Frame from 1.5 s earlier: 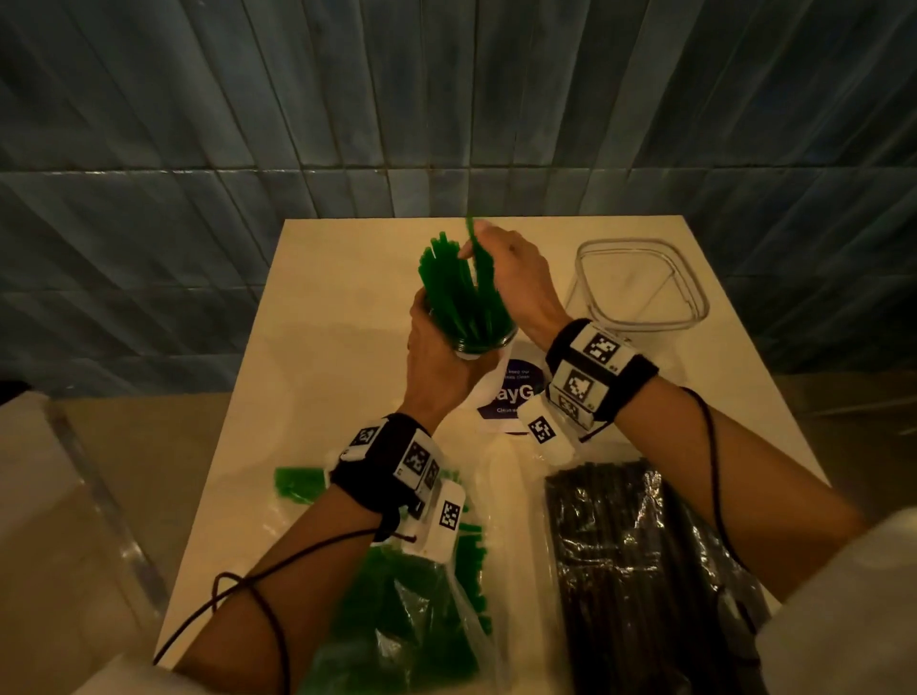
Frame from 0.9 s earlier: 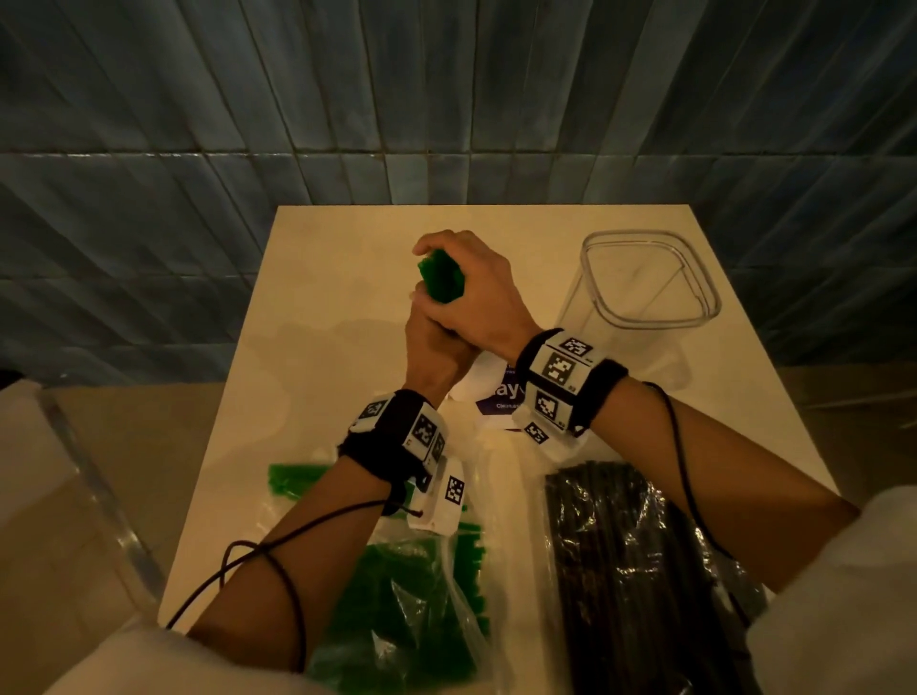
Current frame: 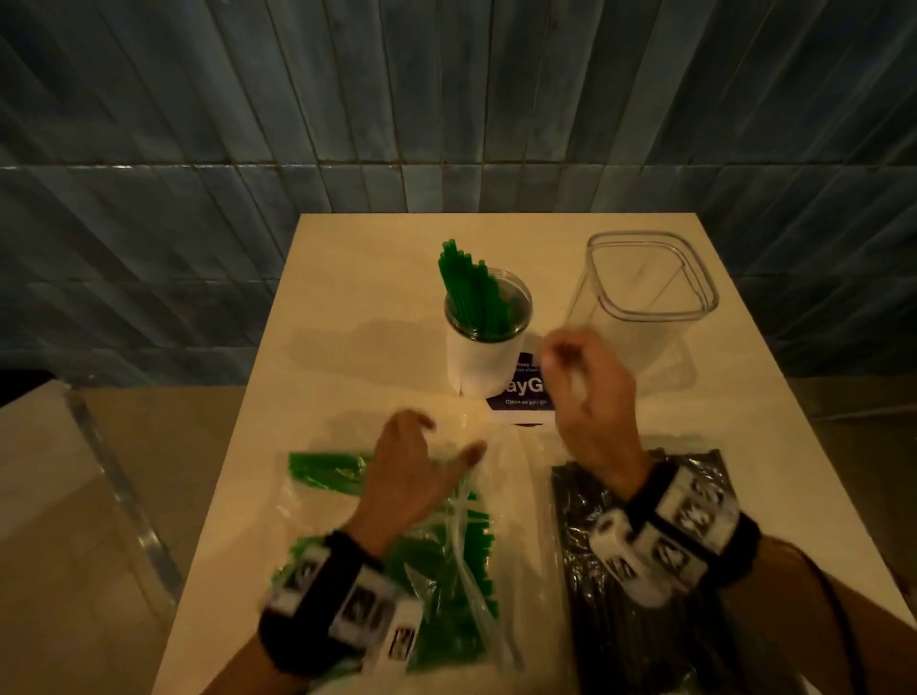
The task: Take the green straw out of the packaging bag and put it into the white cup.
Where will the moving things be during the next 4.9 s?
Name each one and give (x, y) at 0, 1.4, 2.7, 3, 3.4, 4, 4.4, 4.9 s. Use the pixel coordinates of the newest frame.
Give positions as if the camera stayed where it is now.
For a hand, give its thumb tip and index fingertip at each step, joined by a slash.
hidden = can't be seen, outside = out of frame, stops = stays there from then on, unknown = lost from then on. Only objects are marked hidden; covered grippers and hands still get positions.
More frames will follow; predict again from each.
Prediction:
clear bag of green straws: (394, 552) (402, 567) (421, 563) stops
bunch of green straws: hidden (464, 528) (508, 479) (520, 424) (642, 201) (571, 161) (542, 213) (489, 270)
left hand: (487, 446)/(436, 420) (457, 502)/(414, 467) (516, 480)/(508, 509) (544, 455)/(530, 447) (542, 403)/(452, 305) (508, 323)/(451, 276) (508, 327)/(455, 283) (531, 323)/(471, 268)
right hand: (540, 353)/(533, 340) (482, 543)/(483, 535) (452, 485)/(449, 416) (465, 411)/(459, 381) (657, 55)/(639, 82) (594, 27)/(576, 46) (526, 124)/(523, 136) (453, 239)/(477, 195)

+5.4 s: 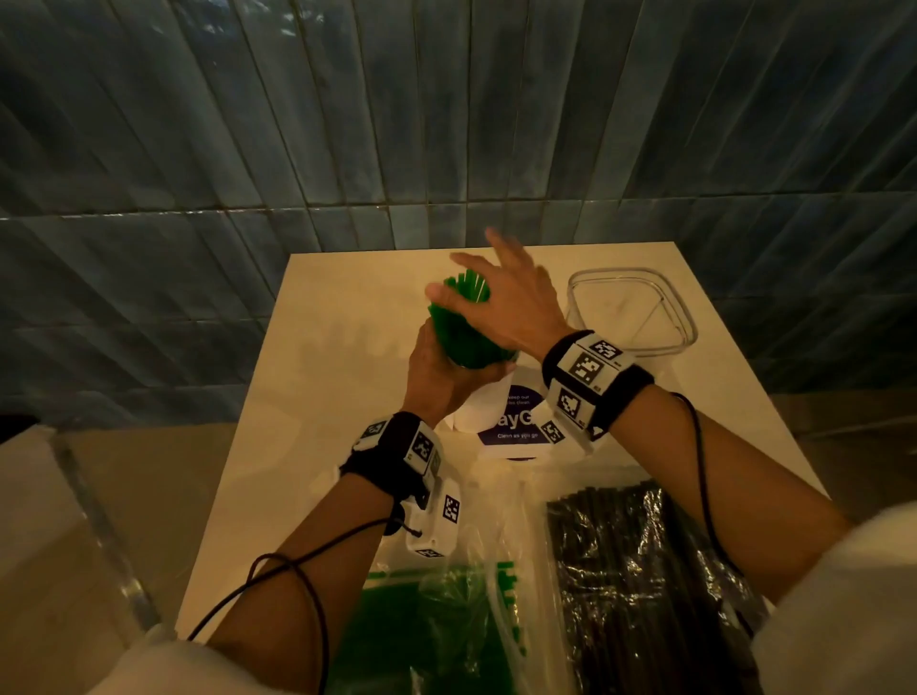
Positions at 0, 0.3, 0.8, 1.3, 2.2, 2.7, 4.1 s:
clear bag of green straws: (427, 605) (427, 605) (427, 605) (427, 605) (413, 659) (400, 667) (406, 667)
bunch of green straws: hidden hidden hidden hidden (467, 597) (623, 541) (573, 237)
left hand: (510, 362)/(453, 314) (501, 370)/(457, 323) (510, 362)/(455, 315) (529, 600)/(450, 534) (485, 609)/(461, 566) (503, 615)/(429, 562) (506, 373)/(430, 311)
right hand: (432, 293)/(451, 254) (421, 329)/(427, 294) (431, 311)/(433, 275) (526, 491)/(519, 469) (477, 614)/(496, 600) (663, 537)/(663, 537) (641, 32)/(649, 89)

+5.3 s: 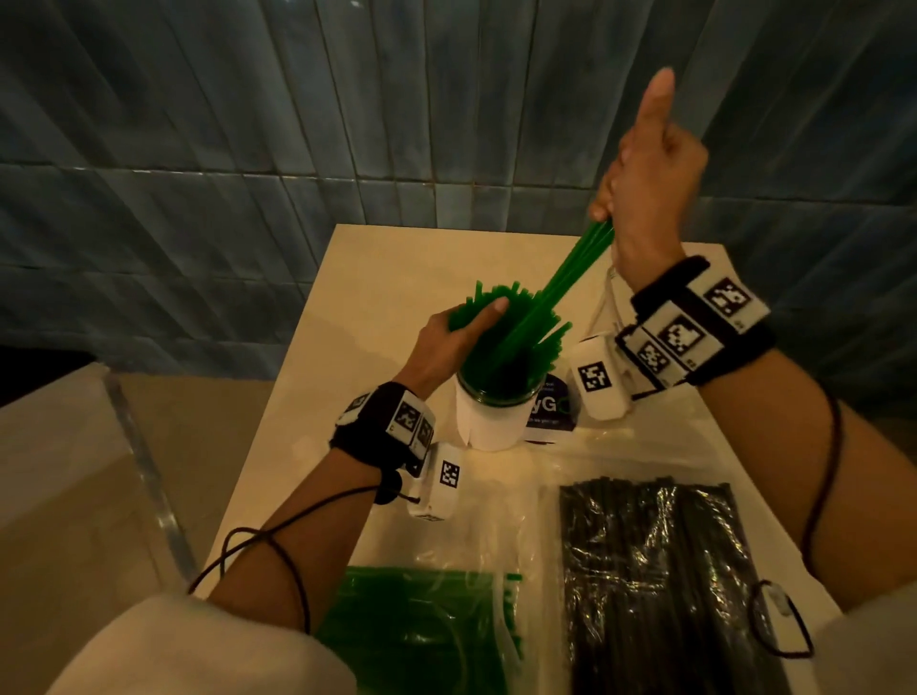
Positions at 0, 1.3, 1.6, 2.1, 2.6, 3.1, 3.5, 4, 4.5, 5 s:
clear bag of green straws: (423, 602) (423, 602) (423, 602) (423, 602) (394, 607) (394, 605) (413, 577) (420, 585) stops
bunch of green straws: (566, 277) (480, 330) (483, 331) hidden hidden hidden hidden hidden hidden hidden
bunch of green straws: hidden hidden hidden hidden (475, 583) (458, 563) (500, 533) (554, 501) (527, 446) (602, 368)
left hand: (508, 303)/(500, 309) (521, 392)/(481, 327) (524, 391)/(472, 318) (515, 585)/(464, 541) (464, 591)/(457, 594) (471, 581)/(465, 586) (451, 537)/(451, 546) (533, 552)/(475, 450) (534, 460)/(524, 482) (542, 489)/(525, 393)
right hand: (656, 81)/(628, 158) (435, 342)/(464, 285) (455, 328)/(466, 279) (555, 535)/(540, 546) (462, 600)/(465, 574) (467, 566)/(473, 551) (553, 529)/(550, 518) (614, 493)/(601, 471) (489, 439)/(496, 373) (605, 307)/(585, 337)

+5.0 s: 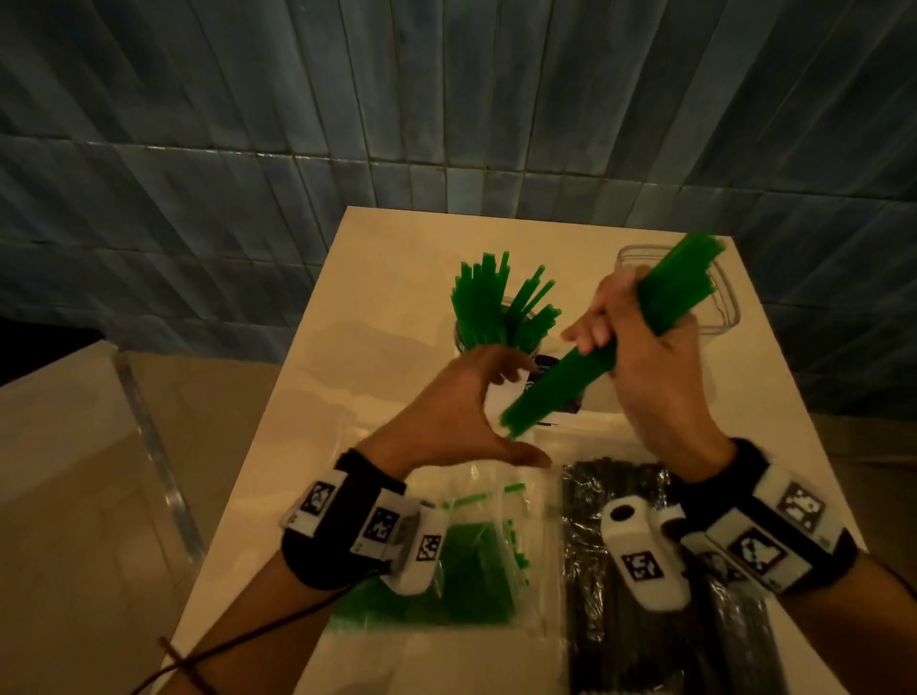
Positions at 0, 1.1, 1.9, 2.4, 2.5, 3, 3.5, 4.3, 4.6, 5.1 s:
bunch of green straws: (613, 335) (534, 273) (501, 301) hidden hidden hidden hidden hidden hidden hidden
bunch of green straws: hidden hidden hidden hidden hidden (444, 531) (447, 527) (465, 515) (503, 515) (638, 447)
left hand: (548, 457)/(534, 367) (512, 383)/(467, 314) (536, 358)/(492, 304) (501, 465)/(484, 386) (498, 602)/(533, 514) (450, 638)/(482, 601) (445, 649)/(475, 615) (451, 642)/(480, 603) (458, 636)/(478, 601) (459, 637)/(482, 577)
right hand: (618, 276)/(597, 306) (504, 246)/(512, 243) (478, 284)/(488, 242) (577, 360)/(579, 343) (544, 441)/(542, 416) (490, 518)/(479, 481) (493, 536)/(481, 498) (505, 541)/(526, 501) (544, 519)/(555, 509) (702, 460)/(711, 450)

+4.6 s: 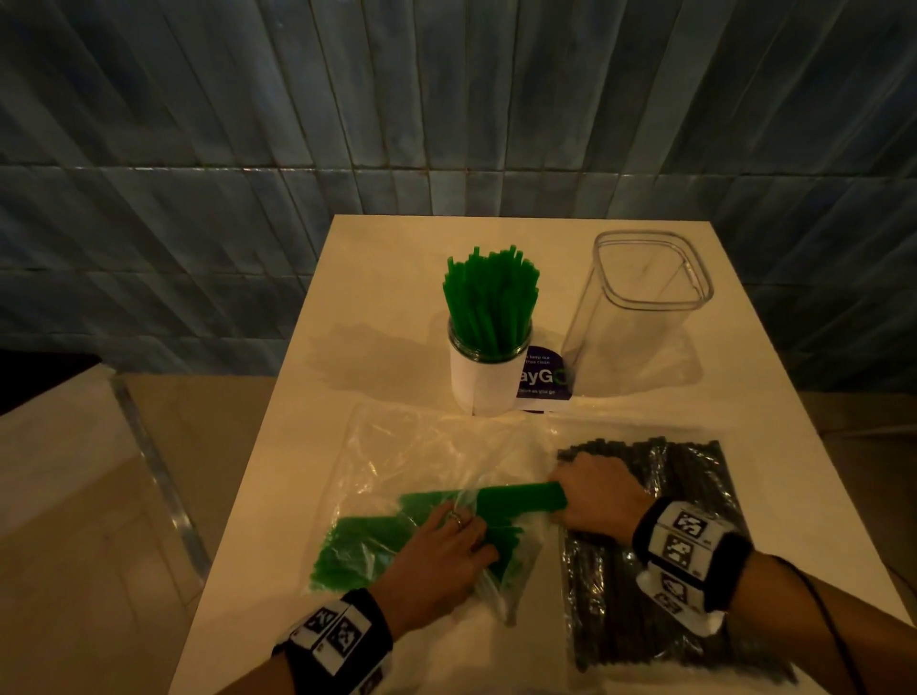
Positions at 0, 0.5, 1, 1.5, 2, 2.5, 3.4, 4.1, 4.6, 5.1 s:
clear bag of green straws: (424, 516) (421, 515) (425, 496) (425, 496) (425, 496) (425, 496) (425, 496) (425, 496) (413, 524) (413, 524)
bunch of green straws: (502, 500) (624, 422) (505, 422) (510, 387) (545, 343) (547, 241) (474, 300) hidden hidden hidden
left hand: (465, 620)/(482, 584) (466, 620)/(485, 562) (501, 435)/(480, 428) (528, 403)/(528, 399) (532, 405)/(511, 375) (525, 362)/(453, 291) (522, 359)/(473, 313) (506, 660)/(504, 573) (478, 637)/(501, 623) (477, 635)/(502, 612)
right hand: (542, 500)/(552, 491) (685, 429)/(694, 419) (503, 455)/(526, 404) (450, 400)/(454, 347) (491, 317)/(480, 339) (509, 196)/(512, 223) (435, 308)/(457, 257) (506, 476)/(496, 464) (485, 543)/(480, 508) (487, 525)/(496, 506)

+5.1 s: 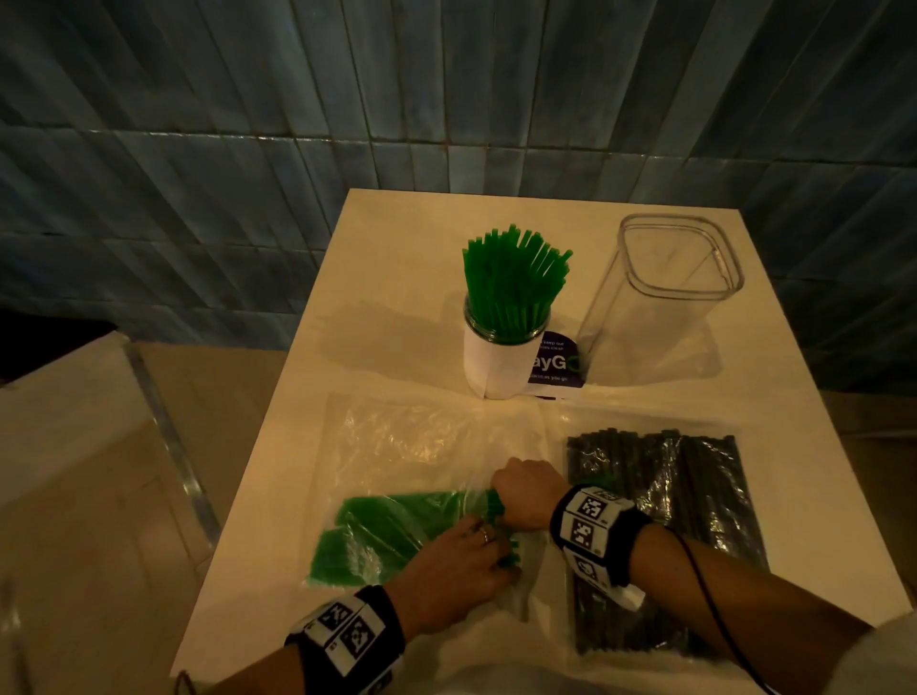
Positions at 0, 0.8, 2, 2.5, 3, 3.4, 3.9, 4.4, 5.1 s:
clear bag of green straws: (423, 504) (421, 498) (439, 492) (439, 492) (439, 492) (439, 492) (439, 492) (439, 492) (418, 496)
bunch of green straws: (451, 507) (614, 411) (558, 406) (576, 376) (575, 233) (515, 269) (500, 276) hidden hidden
left hand: (479, 614)/(505, 593) (510, 599)/(509, 537) (566, 420)/(554, 429) (547, 410)/(520, 380) (541, 337)/(464, 261) (541, 332)/(479, 274) (540, 337)/(483, 276) (514, 387)/(467, 319) (469, 581)/(473, 585)
right hand: (494, 508)/(504, 490) (652, 431)/(674, 412) (556, 337)/(560, 333) (577, 309)/(590, 294) (632, 94)/(580, 173) (501, 215)/(497, 243) (465, 287)/(486, 230) (571, 315)/(574, 294) (484, 512)/(481, 501)

